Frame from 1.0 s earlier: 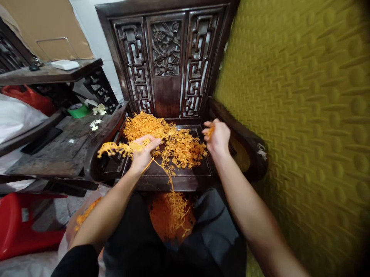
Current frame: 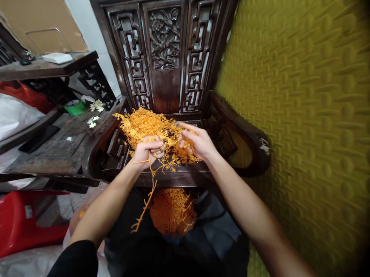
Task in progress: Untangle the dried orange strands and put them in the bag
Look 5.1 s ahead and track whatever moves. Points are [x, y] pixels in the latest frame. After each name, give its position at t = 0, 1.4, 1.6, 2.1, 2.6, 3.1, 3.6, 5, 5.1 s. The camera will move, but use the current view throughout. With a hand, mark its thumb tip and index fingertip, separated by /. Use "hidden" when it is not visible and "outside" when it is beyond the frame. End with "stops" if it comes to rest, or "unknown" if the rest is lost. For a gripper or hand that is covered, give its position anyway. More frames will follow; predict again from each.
orange branched sprig: [158, 150] [158, 156] [164, 154] [164, 159] [166, 160] [165, 157] [170, 158] stops
handful of small orange florets: [187, 142] [208, 131] [188, 145] [194, 139] [219, 123] [205, 138] [203, 134] [181, 150] [182, 149]
left hand: [164, 144]/[157, 148] [175, 154]/[169, 157] [179, 159]/[174, 160] [175, 162]/[173, 164] [167, 151]/[165, 134] [171, 143]/[174, 141] [173, 150]/[174, 155] [164, 151]/[168, 146] [169, 156]/[173, 144]
right hand: [183, 131]/[179, 127] [200, 122]/[200, 122] [175, 146]/[170, 140] [177, 137]/[178, 140] [207, 122]/[209, 120] [187, 138]/[185, 130] [200, 124]/[201, 128] [169, 158]/[173, 159] [171, 157]/[175, 159]

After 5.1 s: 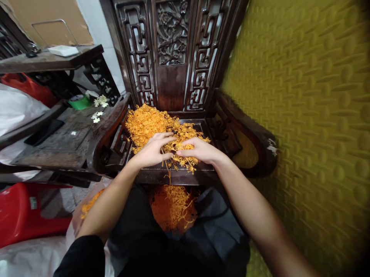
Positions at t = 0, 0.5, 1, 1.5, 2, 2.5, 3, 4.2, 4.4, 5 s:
orange branched sprig: [175, 157] [176, 157] [179, 150] [181, 150] [164, 155] [174, 154] [171, 156] [182, 229] hidden hidden
handful of small orange florets: [187, 146] [189, 140] [203, 132] [193, 133] [212, 126] [185, 138] [196, 131] [195, 143] [127, 178] [58, 238]
left hand: [174, 153]/[177, 141] [177, 150]/[174, 154] [173, 137]/[172, 135] [178, 138]/[175, 136] [164, 127]/[160, 130] [169, 127]/[165, 130] [179, 138]/[173, 141] [195, 221]/[197, 219] unknown
right hand: [176, 154]/[179, 156] [177, 141]/[181, 143] [193, 130]/[191, 124] [181, 127]/[182, 132] [196, 124]/[197, 125] [174, 133]/[177, 135] [182, 126]/[182, 125] [190, 135]/[186, 129] [118, 173]/[122, 169] [51, 213]/[57, 200]

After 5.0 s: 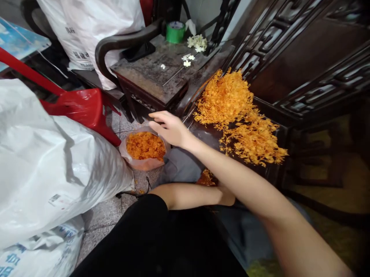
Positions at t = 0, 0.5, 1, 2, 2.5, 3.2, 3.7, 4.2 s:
orange branched sprig: hidden [246, 138] [291, 88] [339, 106] [321, 76] [312, 141] [302, 156] [299, 150]
tangled clump of orange sprigs: [254, 138] [254, 138] [278, 114] [265, 128] [260, 133] outside stops
right hand: [151, 123]/[149, 116] [301, 123]/[293, 121] [261, 129]/[292, 107] unknown

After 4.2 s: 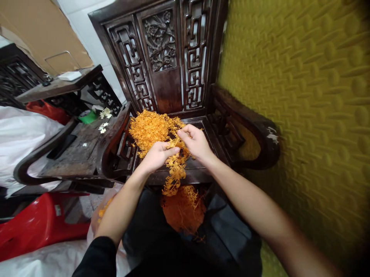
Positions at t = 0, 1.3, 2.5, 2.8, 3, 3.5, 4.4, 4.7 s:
orange branched sprig: [176, 158] [171, 147] [171, 151] [168, 151] [166, 155] stops
left hand: [182, 149]/[169, 157] [170, 133]/[167, 134] [151, 124]/[150, 128] [149, 127]/[149, 132] [158, 124]/[158, 134] [148, 121]/[153, 131] stops
right hand: [178, 128]/[182, 135] [177, 134]/[174, 136] [190, 123]/[193, 124] unknown

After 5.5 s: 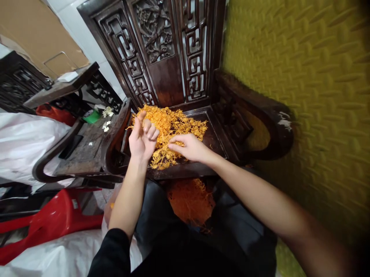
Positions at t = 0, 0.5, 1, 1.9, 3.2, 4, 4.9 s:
orange branched sprig: [164, 152] [172, 148] [170, 135] [174, 140] [176, 146] [175, 156] [174, 158]
left hand: [138, 115]/[145, 114] [166, 141]/[166, 138] [155, 122]/[151, 128] [170, 130]/[167, 128] [168, 129]/[167, 132] [173, 136]/[172, 142] [172, 154]/[168, 158]
right hand: [168, 147]/[169, 146] [175, 141]/[178, 142] [167, 150]/[175, 152] [180, 118]/[176, 128] unknown

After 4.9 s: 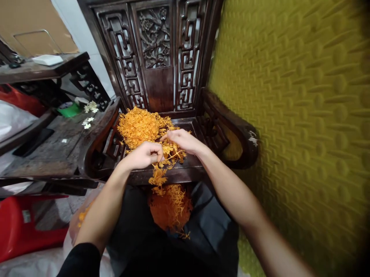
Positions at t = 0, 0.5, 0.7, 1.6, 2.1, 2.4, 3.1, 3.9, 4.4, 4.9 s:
orange branched sprig: [164, 162] [156, 176] [163, 169] [169, 192] [163, 154] [157, 147] [164, 135] [163, 148] [165, 143] [165, 144]
handful of small orange florets: hidden [198, 122] [193, 132] [197, 125] [190, 136] hidden hidden [189, 125] [177, 137] [185, 128]
left hand: [162, 158]/[158, 162] [162, 162]/[159, 150] [165, 150]/[166, 143] [179, 184]/[174, 186] [158, 136]/[156, 135] [154, 131]/[148, 127] [165, 139]/[163, 135] [167, 146]/[158, 143] [166, 140]/[157, 137] [166, 140]/[155, 138]
right hand: [166, 133]/[163, 142] [188, 113]/[188, 120] [190, 116]/[190, 124] [195, 111]/[192, 118] [187, 120]/[187, 128] [164, 145]/[163, 138] [163, 144]/[159, 146] [180, 118]/[183, 126] [168, 133]/[169, 136] [177, 124]/[182, 129]

